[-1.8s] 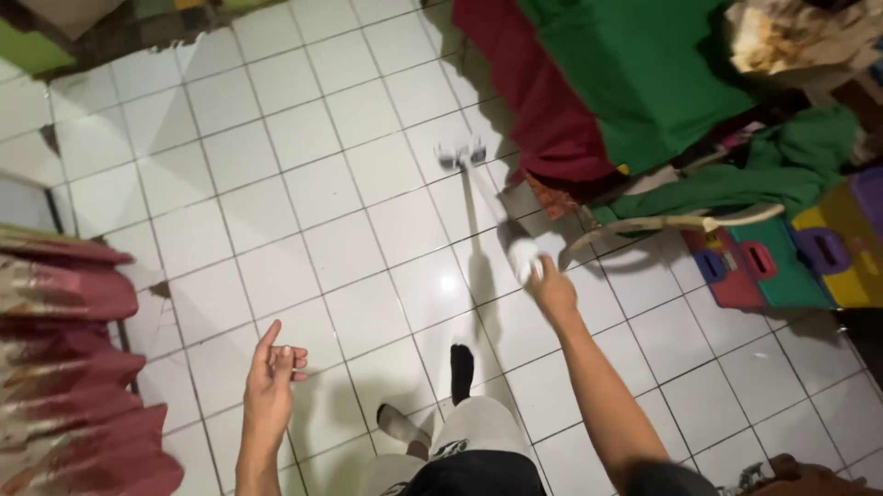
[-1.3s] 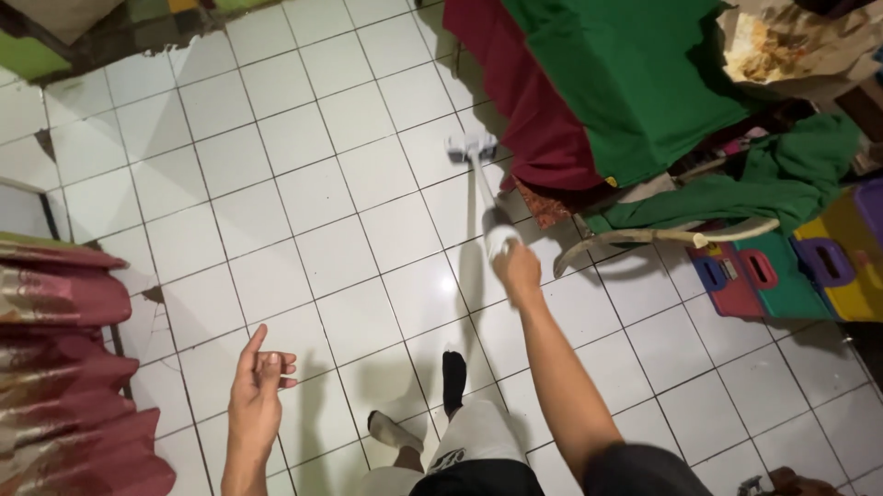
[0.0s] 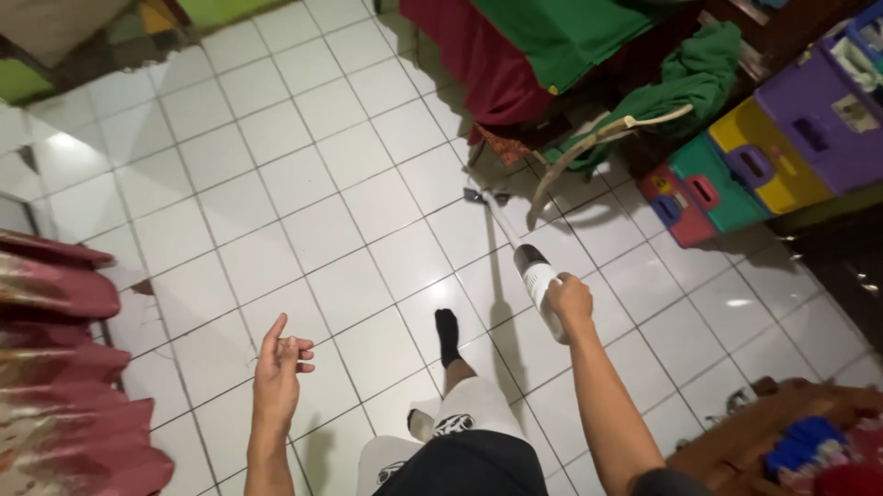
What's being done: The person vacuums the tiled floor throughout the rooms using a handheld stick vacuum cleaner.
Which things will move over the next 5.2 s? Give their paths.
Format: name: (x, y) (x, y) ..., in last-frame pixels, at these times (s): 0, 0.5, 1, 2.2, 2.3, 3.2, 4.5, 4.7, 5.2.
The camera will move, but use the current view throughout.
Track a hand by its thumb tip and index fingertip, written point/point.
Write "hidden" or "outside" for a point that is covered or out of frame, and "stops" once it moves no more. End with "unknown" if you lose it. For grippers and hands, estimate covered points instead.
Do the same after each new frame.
white stick vacuum cleaner: (530, 259) (551, 328) (518, 260) (483, 228) (490, 248) (443, 258) (409, 267) (431, 313) (414, 332)
left hand: (291, 339)/(285, 317) (295, 374)/(283, 349) (323, 364)/(306, 342) (334, 414)/(304, 393) (316, 434)/(288, 413) (250, 462)/(233, 442) (190, 469)/(183, 440) (175, 473)/(176, 442) outside/(145, 475)
right hand: (554, 281)/(559, 277) (599, 352)/(601, 341) (546, 279)/(548, 269) (508, 247)/(508, 235) (519, 269)/(518, 257) (471, 273)/(473, 263) (436, 286)/(438, 275) (468, 334)/(469, 321) (443, 335)/(450, 330)

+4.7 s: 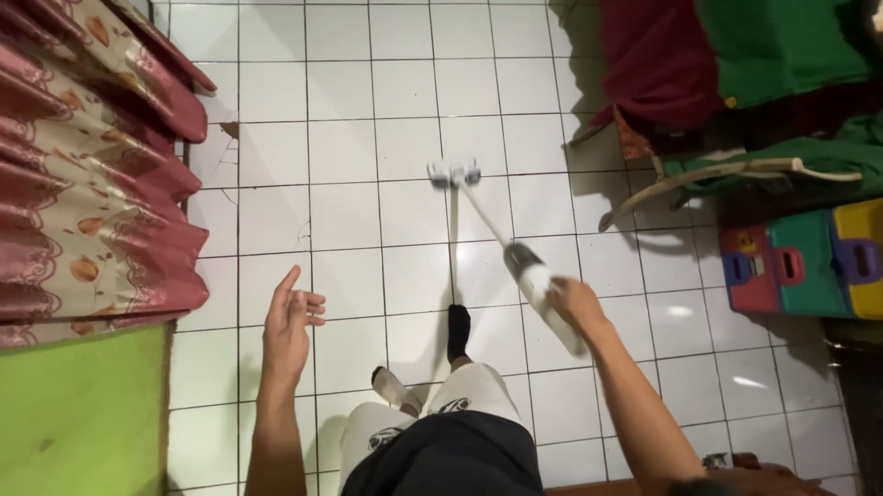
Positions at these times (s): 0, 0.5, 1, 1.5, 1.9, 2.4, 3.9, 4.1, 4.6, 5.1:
white stick vacuum cleaner: (520, 259) (503, 269) (483, 283) (481, 247) (440, 170) (426, 212) (417, 204) (436, 272) (429, 322) (394, 350)
left hand: (300, 293)/(298, 269) (262, 311)/(265, 284) (229, 325)/(238, 295) (209, 265)/(214, 243) (164, 247)/(166, 226) (166, 236)/(171, 217) (166, 272)/(166, 248) (172, 274)/(175, 247) (132, 339)/(143, 306) (104, 352)/(115, 320)
right hand: (549, 292)/(552, 281) (532, 282)/(536, 281) (508, 321)/(521, 308) (516, 266)/(527, 260) (457, 189)/(464, 190) (453, 230)/(465, 229) (435, 232)/(443, 224) (467, 305)/(475, 294) (455, 345)/(471, 340) (416, 396)/(431, 375)

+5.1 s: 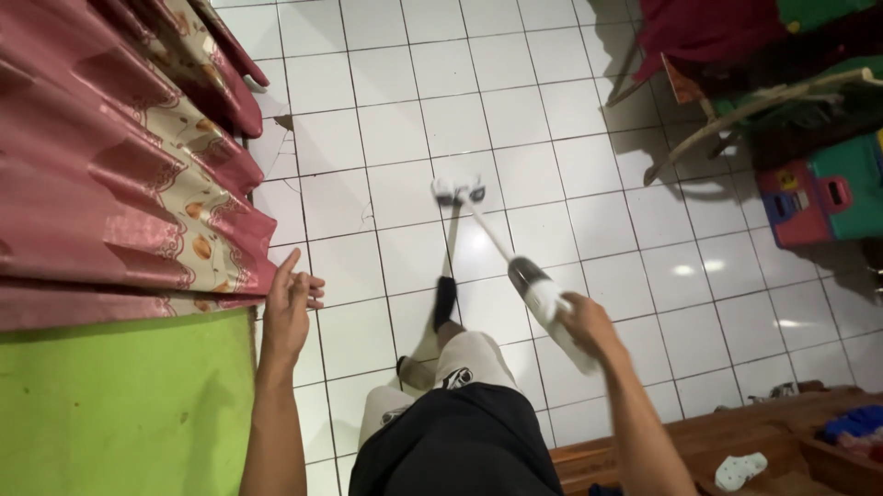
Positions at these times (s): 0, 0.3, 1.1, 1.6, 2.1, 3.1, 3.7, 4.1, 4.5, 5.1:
white stick vacuum cleaner: (526, 276) (517, 256) (480, 201) (424, 150) (459, 182) (414, 166) (348, 161) (327, 153) (281, 188) (271, 169)
left hand: (304, 275)/(300, 251) (299, 256)/(295, 236) (284, 169)/(281, 154) (229, 192)/(228, 175) (206, 201)/(204, 182) (240, 189)/(236, 176) (363, 183)/(366, 195) (339, 178)/(329, 176) (284, 228)/(278, 216) (277, 199)/(273, 194)
right hand: (559, 311)/(563, 295) (555, 286)/(561, 271) (518, 228)/(525, 218) (440, 176)/(449, 168) (491, 207)/(500, 197) (441, 189)/(449, 181) (372, 170)/(369, 203) (446, 175)/(435, 188) (455, 132)/(443, 149) (468, 138)/(456, 155)

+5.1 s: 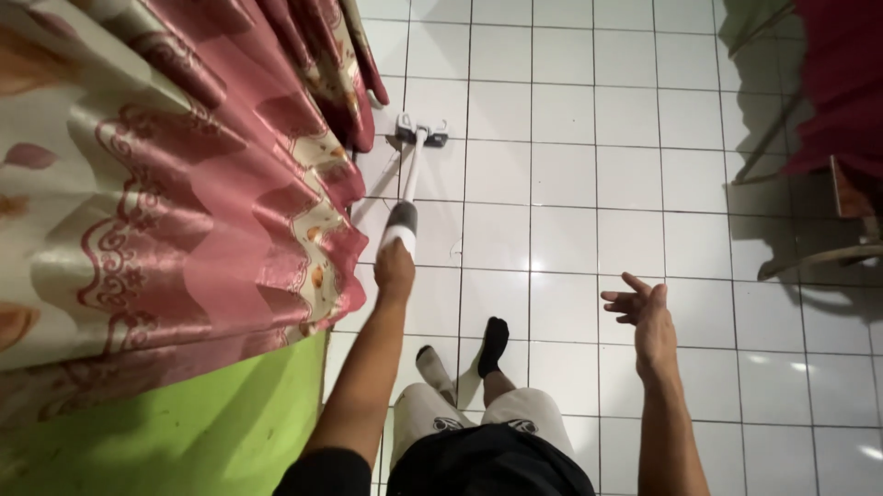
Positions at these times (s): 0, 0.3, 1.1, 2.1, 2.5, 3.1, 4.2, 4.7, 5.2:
white stick vacuum cleaner: (403, 219) (375, 272) (364, 231) (350, 398) (362, 263) (369, 348) (423, 397) (441, 295) (432, 352)
left hand: (403, 251)/(399, 243) (374, 316)/(364, 298) (366, 263)/(360, 255) (344, 449)/(331, 428) (359, 296)/(349, 279) (351, 400)/(342, 376) (408, 446)/(398, 419) (432, 333)/(423, 311) (398, 405)/(399, 371)
right hand: (663, 286)/(624, 277) (649, 286)/(607, 279) (682, 363)/(637, 338) (697, 449)/(638, 413) (687, 416)/(636, 389) (675, 384)/(621, 359) outside/(731, 461) (772, 486)/(704, 447) (767, 479)/(700, 438)

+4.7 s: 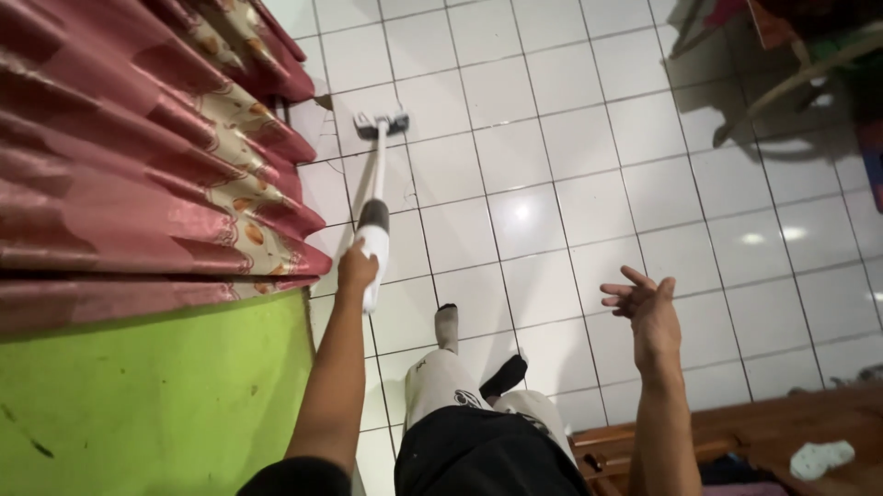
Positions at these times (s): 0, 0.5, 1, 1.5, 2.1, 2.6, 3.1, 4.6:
white stick vacuum cleaner: (374, 216) (371, 267) (397, 202) (644, 152) outside outside outside outside
left hand: (373, 254)/(362, 237) (345, 320)/(343, 293) (352, 236)/(359, 223) (597, 158)/(597, 152) outside outside outside outside
right hand: (673, 277)/(620, 270) (671, 275)/(617, 265) (741, 315)/(684, 293) outside/(833, 328) outside outside outside outside

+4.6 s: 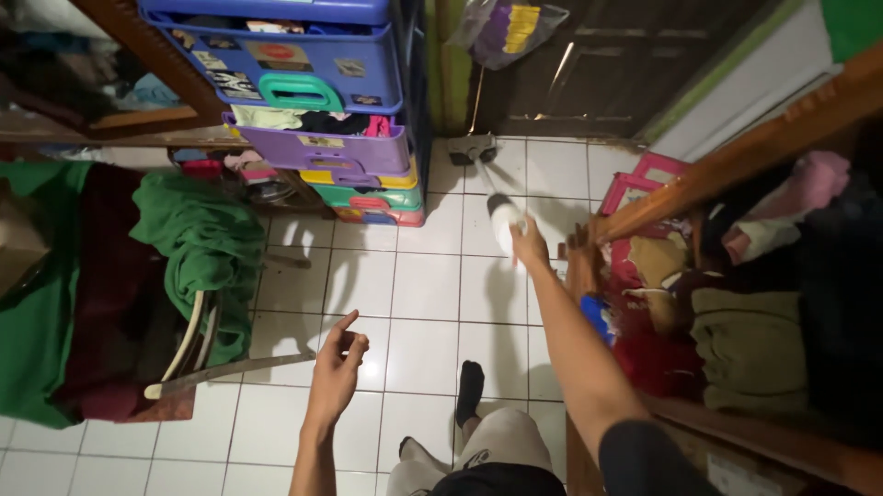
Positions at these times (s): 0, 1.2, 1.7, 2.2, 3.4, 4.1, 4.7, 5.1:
white stick vacuum cleaner: (499, 208) (571, 294) (532, 233) (559, 244) (597, 217) (570, 241) (538, 231) (550, 220)
left hand: (363, 336)/(357, 314) (357, 352)/(350, 327) (366, 329)/(355, 311) (374, 328)/(362, 308) (412, 339)/(403, 318) (484, 310)/(480, 289) (519, 270)/(506, 252) (540, 247)/(533, 234)
right hand: (511, 225)/(523, 213) (614, 321)/(630, 318) (530, 251)/(540, 239) (560, 275)/(570, 262) (588, 241)/(610, 226) (565, 265)/(563, 281) (573, 286)/(544, 284) (658, 322)/(616, 313)

